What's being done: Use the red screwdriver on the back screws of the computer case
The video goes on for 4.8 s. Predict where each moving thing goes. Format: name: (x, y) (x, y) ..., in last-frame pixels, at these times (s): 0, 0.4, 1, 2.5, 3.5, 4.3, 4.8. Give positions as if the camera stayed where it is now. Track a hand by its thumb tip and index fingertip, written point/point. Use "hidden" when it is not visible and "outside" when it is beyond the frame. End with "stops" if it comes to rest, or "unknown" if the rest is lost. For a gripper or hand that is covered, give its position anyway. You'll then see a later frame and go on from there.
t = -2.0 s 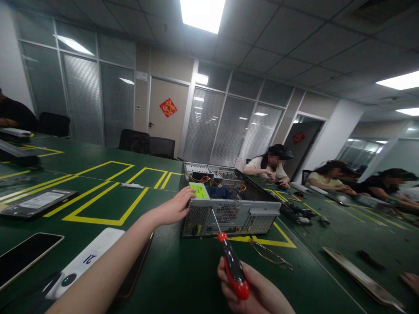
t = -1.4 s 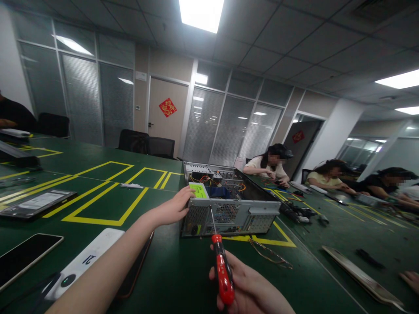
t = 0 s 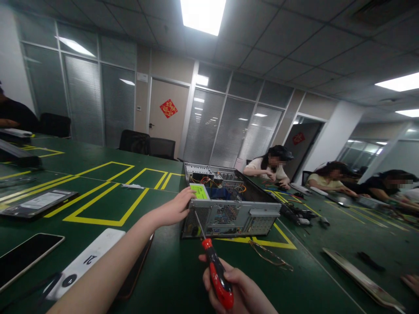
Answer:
red and black screwdriver: (213, 260) (212, 260) (213, 258) (199, 261) (200, 261) (202, 261) (204, 263)
left hand: (188, 209)/(198, 200) (188, 209)/(198, 201) (189, 209)/(198, 199) (192, 199)/(197, 200) (191, 197)/(196, 200) stops
right hand: (223, 272)/(205, 258) (223, 273)/(206, 257) (223, 269)/(208, 256) (213, 291)/(193, 263) (214, 283)/(194, 266) (214, 276)/(197, 260) (213, 276)/(196, 258)

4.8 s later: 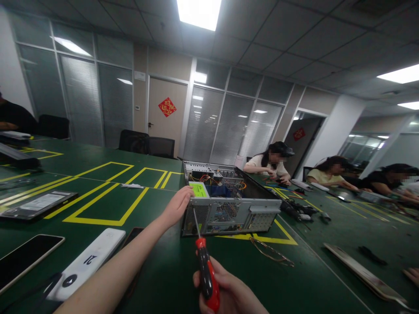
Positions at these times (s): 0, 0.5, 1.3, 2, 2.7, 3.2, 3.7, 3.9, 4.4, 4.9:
red and black screwdriver: (204, 261) (218, 246) (219, 246) (220, 246) (243, 245) (241, 244) (239, 244) (237, 245) (236, 246) (232, 254)
right hand: (214, 273)/(197, 256) (218, 260)/(219, 240) (222, 258)/(219, 244) (223, 255)/(220, 243) (247, 253)/(243, 243) (245, 253)/(242, 243) (244, 252)/(241, 242) (240, 253)/(239, 243) (238, 255)/(240, 259) (235, 246)/(226, 259)

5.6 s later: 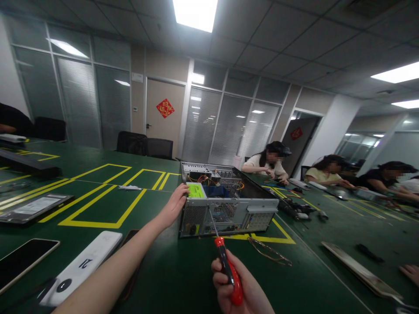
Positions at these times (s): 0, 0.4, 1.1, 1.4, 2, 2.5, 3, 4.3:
red and black screwdriver: (224, 257) (224, 258) (222, 258) (225, 258) (226, 257) (218, 265) (208, 260) (205, 260)
right hand: (225, 249)/(220, 265) (226, 249)/(222, 265) (224, 249)/(213, 256) (227, 251)/(225, 264) (225, 249)/(225, 260) (221, 251)/(213, 260) (211, 248)/(202, 258) (205, 247)/(201, 265)

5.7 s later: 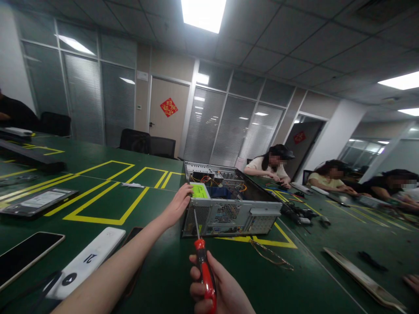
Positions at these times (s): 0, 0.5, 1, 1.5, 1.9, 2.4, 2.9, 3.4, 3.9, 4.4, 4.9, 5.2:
red and black screwdriver: (204, 263) (207, 260) (207, 262) (207, 261) (208, 260) (209, 260) (218, 259) (218, 261) (213, 255) (218, 252) (202, 250) (205, 247)
right hand: (205, 248)/(192, 257) (208, 247)/(200, 261) (206, 247)/(200, 267) (205, 249)/(201, 264) (209, 247)/(203, 264) (210, 245)/(202, 257) (219, 249)/(211, 255) (219, 247)/(212, 257) (218, 249)/(201, 246) (224, 250)/(208, 254) (214, 278)/(197, 249) (210, 261)/(196, 248)

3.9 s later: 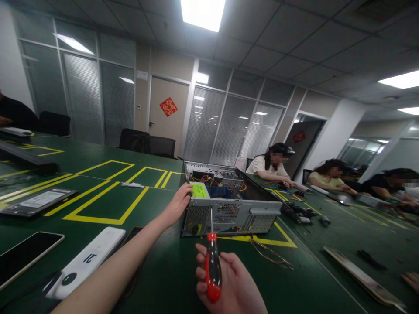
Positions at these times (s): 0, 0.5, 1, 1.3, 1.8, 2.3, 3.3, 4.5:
red and black screwdriver: (213, 255) (218, 252) (202, 250) (205, 246) (220, 255) (244, 249) (223, 248) (216, 249)
right hand: (218, 248)/(201, 246) (224, 249)/(208, 254) (214, 278)/(197, 248) (210, 261)/(196, 248) (225, 260)/(210, 252) (249, 260)/(244, 241) (228, 268)/(225, 247) (217, 264)/(220, 238)

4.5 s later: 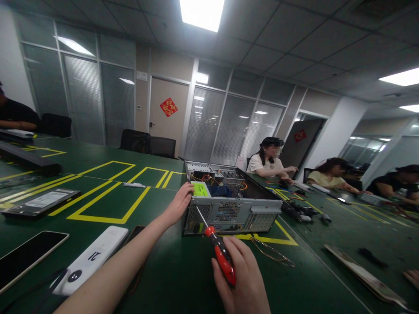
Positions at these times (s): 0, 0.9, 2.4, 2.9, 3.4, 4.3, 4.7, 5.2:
red and black screwdriver: (217, 246) (217, 245) (219, 243) (212, 252) (240, 254) (239, 247) (240, 252) (235, 254)
right hand: (219, 261)/(221, 236) (217, 256)/(227, 224) (220, 256)/(228, 230) (216, 266)/(209, 250) (240, 267)/(242, 253) (240, 255)/(240, 250) (250, 252)/(241, 266) (241, 249)/(237, 264)

